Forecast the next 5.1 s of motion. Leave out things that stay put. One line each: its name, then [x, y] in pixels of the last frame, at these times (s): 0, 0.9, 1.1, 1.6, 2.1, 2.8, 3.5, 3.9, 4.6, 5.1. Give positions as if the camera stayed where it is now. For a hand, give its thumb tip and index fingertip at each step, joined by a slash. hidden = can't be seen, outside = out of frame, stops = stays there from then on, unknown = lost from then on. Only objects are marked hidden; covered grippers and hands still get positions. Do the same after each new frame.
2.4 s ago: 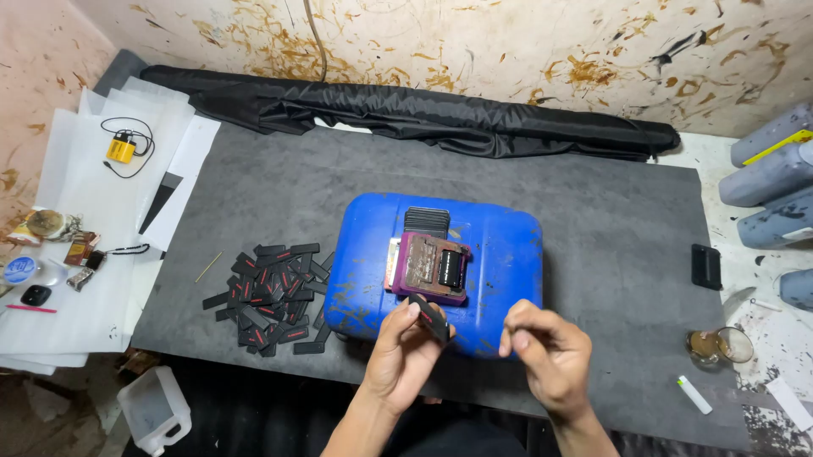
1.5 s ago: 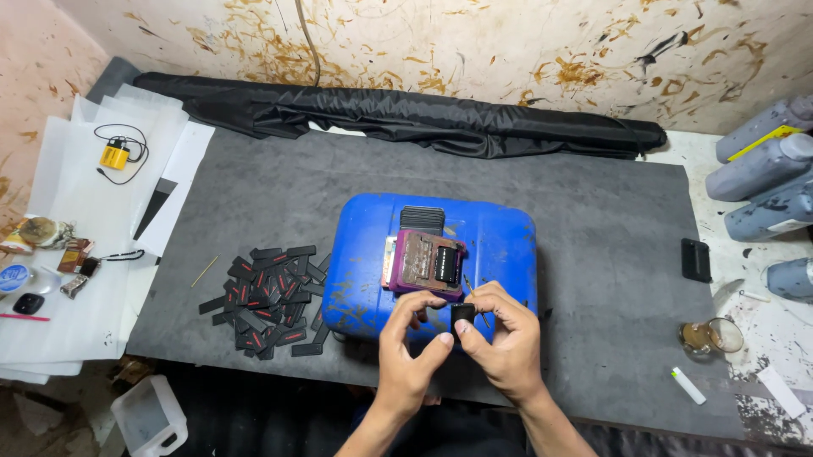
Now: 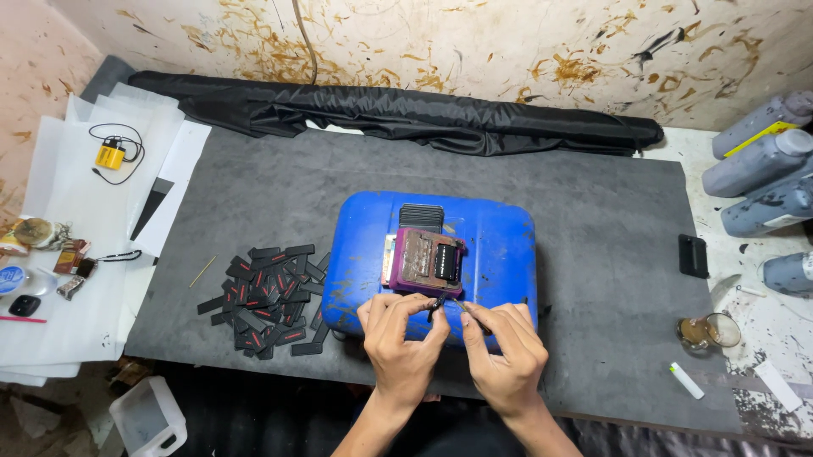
black leather tag with red lettering: [436, 306] [449, 359] [451, 361] [448, 360] [435, 337] [429, 316] [416, 293] [415, 294] [421, 297] [420, 300]
thin brass applicator tool: [466, 307] [458, 319] [457, 321] [468, 325] [461, 305] [452, 298] [489, 273] [477, 274] [443, 313] [455, 304]
left hand: [434, 305]/[431, 304] [445, 344]/[444, 337] [447, 348]/[448, 340] [444, 345]/[445, 340] [430, 314]/[432, 317] [424, 295]/[440, 292] [407, 300]/[392, 296] [405, 305]/[397, 305] [411, 305]/[405, 310] [412, 311]/[402, 314]
right hand: [466, 313]/[467, 309] [467, 320]/[462, 316] [464, 323]/[460, 324] [480, 323]/[472, 321] [468, 310]/[465, 304] [459, 302]/[456, 297] [491, 277]/[487, 275] [478, 274]/[474, 274] [440, 317]/[444, 311] [450, 307]/[451, 303]

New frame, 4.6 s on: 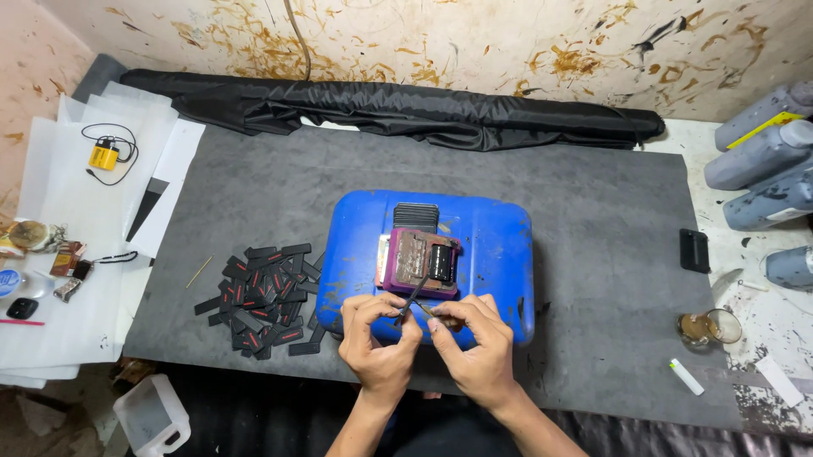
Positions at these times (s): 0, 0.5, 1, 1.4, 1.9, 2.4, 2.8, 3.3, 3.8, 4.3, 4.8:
black leather tag with red lettering: [412, 300] [411, 304] [411, 305] [410, 306] [413, 308] [414, 308] [414, 306] [413, 313] [418, 323] [411, 331] [410, 325]
thin brass applicator tool: [434, 316] [447, 306] [445, 304] [426, 328] [453, 304] [453, 310] [434, 324] [450, 312] [471, 293] [428, 304] [443, 347]
left hand: [402, 308]/[396, 313] [403, 314]/[393, 318] [403, 316]/[392, 324] [402, 314]/[392, 322] [404, 320]/[392, 329] [407, 317]/[396, 326] [408, 317]/[396, 326] [405, 322]/[394, 333] [400, 316]/[398, 302] [403, 315]/[403, 314] [399, 311]/[399, 311]
right hand: [432, 320]/[435, 314] [442, 309]/[443, 306] [446, 307]/[445, 303] [432, 332]/[427, 329] [451, 304]/[450, 300] [450, 312]/[451, 308] [437, 327]/[436, 325] [448, 311]/[445, 308] [473, 297]/[468, 299] [434, 308]/[429, 303] [450, 346]/[444, 342]

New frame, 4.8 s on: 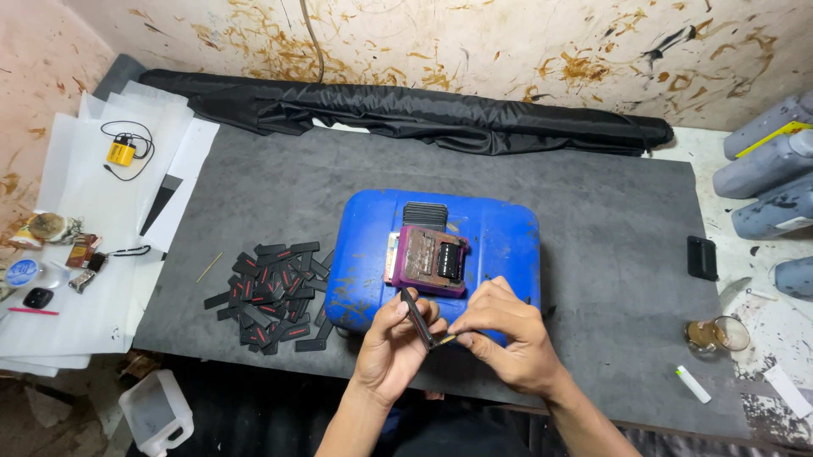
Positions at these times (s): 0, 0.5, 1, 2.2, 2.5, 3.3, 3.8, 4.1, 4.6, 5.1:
black leather tag with red lettering: [418, 319] [425, 299] [424, 303] [424, 302] [423, 299] [424, 303] [408, 294] [398, 294] [453, 310] [471, 338]
thin brass applicator tool: [451, 338] [460, 318] [450, 317] [461, 303] [447, 325] [469, 294] [499, 265] [516, 275] [561, 361] [542, 408]
left hand: [408, 304]/[407, 304] [414, 308]/[405, 312] [418, 314]/[406, 321] [415, 315]/[403, 325] [415, 312]/[403, 322] [418, 313]/[404, 323] [396, 305]/[385, 307] [388, 304]/[375, 306] [440, 316]/[430, 316] [458, 343]/[448, 344]
right hand: [458, 337]/[452, 333] [460, 321]/[460, 316] [449, 318]/[450, 317] [460, 302]/[463, 302] [445, 323]/[449, 322] [467, 292]/[469, 292] [506, 270]/[501, 267] [519, 276]/[513, 276] [560, 366]/[558, 363] [541, 412]/[535, 410]

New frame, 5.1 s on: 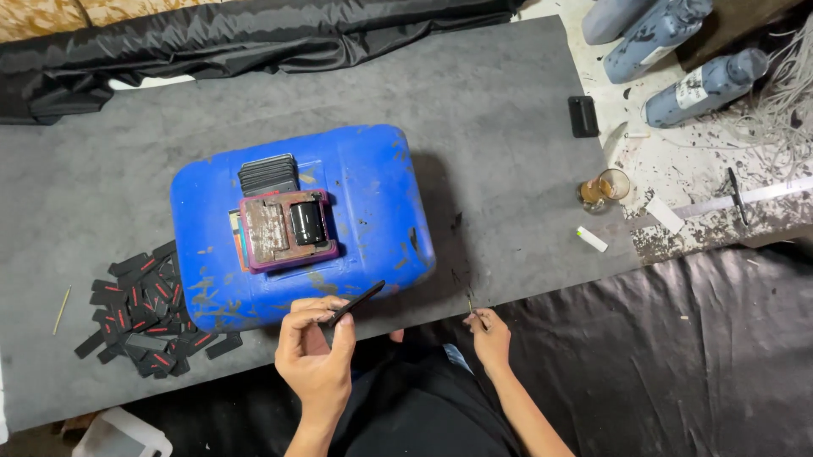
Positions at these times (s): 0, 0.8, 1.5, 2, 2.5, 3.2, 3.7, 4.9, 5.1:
black leather tag with red lettering: [356, 303] [346, 378] [337, 407] [335, 387] [337, 364] [340, 424] outside [311, 412] [310, 418]
thin brass applicator tool: [474, 311] [470, 311] [464, 320] [463, 320] [468, 319] [388, 400] [316, 445] outside outside
left hand: [343, 314]/[331, 320] [337, 388]/[325, 396] [328, 416]/[313, 427] [327, 396]/[312, 404] [328, 374]/[312, 384] [323, 409]/[331, 390] [304, 441]/[315, 420] [306, 423]/[287, 441] [306, 429]/[286, 448]
right hand: [474, 315]/[469, 315] [471, 317]/[473, 327] [468, 324]/[459, 324] [463, 323]/[459, 329] [468, 328]/[466, 338] [393, 406]/[384, 400] [320, 453]/[320, 440] outside outside

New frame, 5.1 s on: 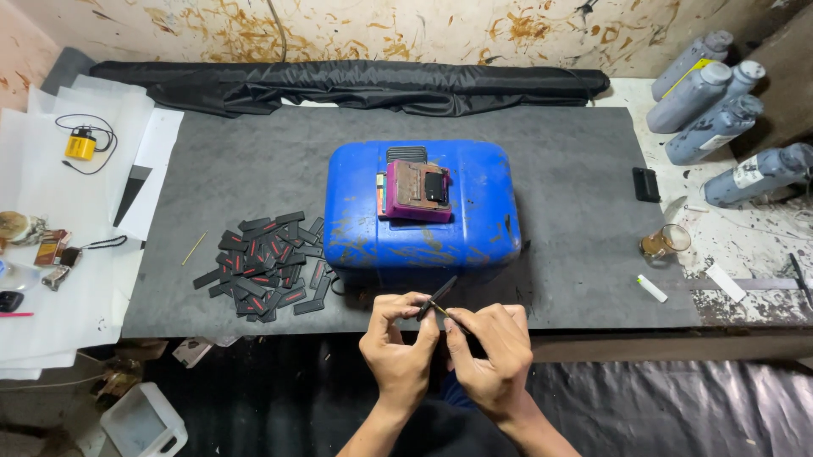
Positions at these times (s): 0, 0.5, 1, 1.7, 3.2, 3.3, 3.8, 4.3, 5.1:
black leather tag with red lettering: [437, 297] [432, 302] [436, 318] [454, 313] [434, 290] [434, 290] [439, 308] [446, 336] [442, 339]
thin brass applicator tool: [446, 314] [470, 293] [465, 291] [463, 286] [449, 302] [450, 300] [488, 275] [453, 311] [449, 323]
left hand: [429, 310]/[417, 313] [422, 315]/[408, 320] [422, 327]/[403, 324] [443, 321]/[439, 300] [427, 294]/[427, 293] [427, 293]/[426, 292] [433, 299]/[429, 299] [446, 334]/[445, 328] [440, 339]/[440, 334]
right hand: [451, 319]/[450, 317] [474, 296]/[473, 297] [460, 330]/[452, 305] [452, 317]/[459, 313] [456, 307]/[454, 300] [458, 306]/[456, 299] [492, 282]/[491, 273] [465, 308]/[454, 315] [461, 320]/[455, 328]

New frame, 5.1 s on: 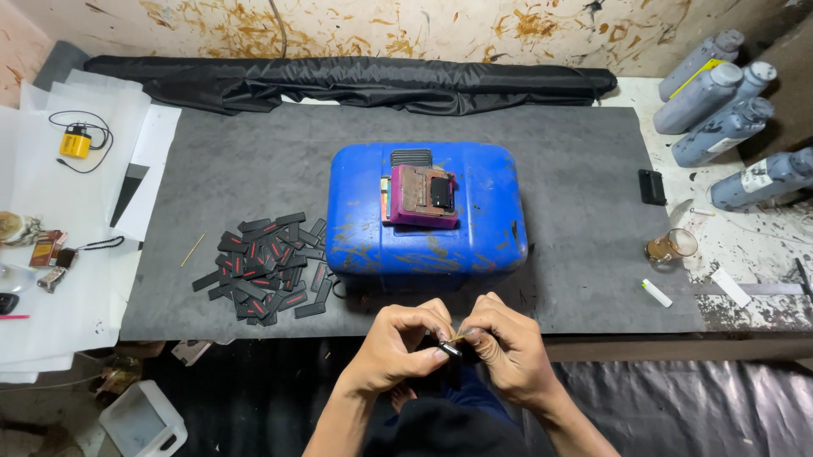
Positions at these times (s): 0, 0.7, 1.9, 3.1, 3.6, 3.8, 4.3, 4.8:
black leather tag with red lettering: [451, 353] [442, 355] [448, 342] [477, 350] [476, 365] [468, 364] [448, 361] [437, 346]
thin brass applicator tool: [459, 338] [454, 343] [524, 337] [553, 327] [496, 346] [486, 343] [464, 328] [452, 320]
left hand: [449, 353]/[449, 347] [440, 357]/[439, 349] [446, 341]/[444, 339] [472, 348]/[476, 348] [475, 359]/[473, 358] [466, 356]/[462, 350] [438, 336]/[440, 337] [430, 325]/[437, 325]
right hand: [472, 336]/[464, 342] [467, 342]/[459, 348] [524, 335]/[522, 341] [556, 332]/[558, 323] [509, 349]/[506, 341] [496, 343]/[492, 337] [472, 332]/[468, 326] [461, 323]/[457, 320]

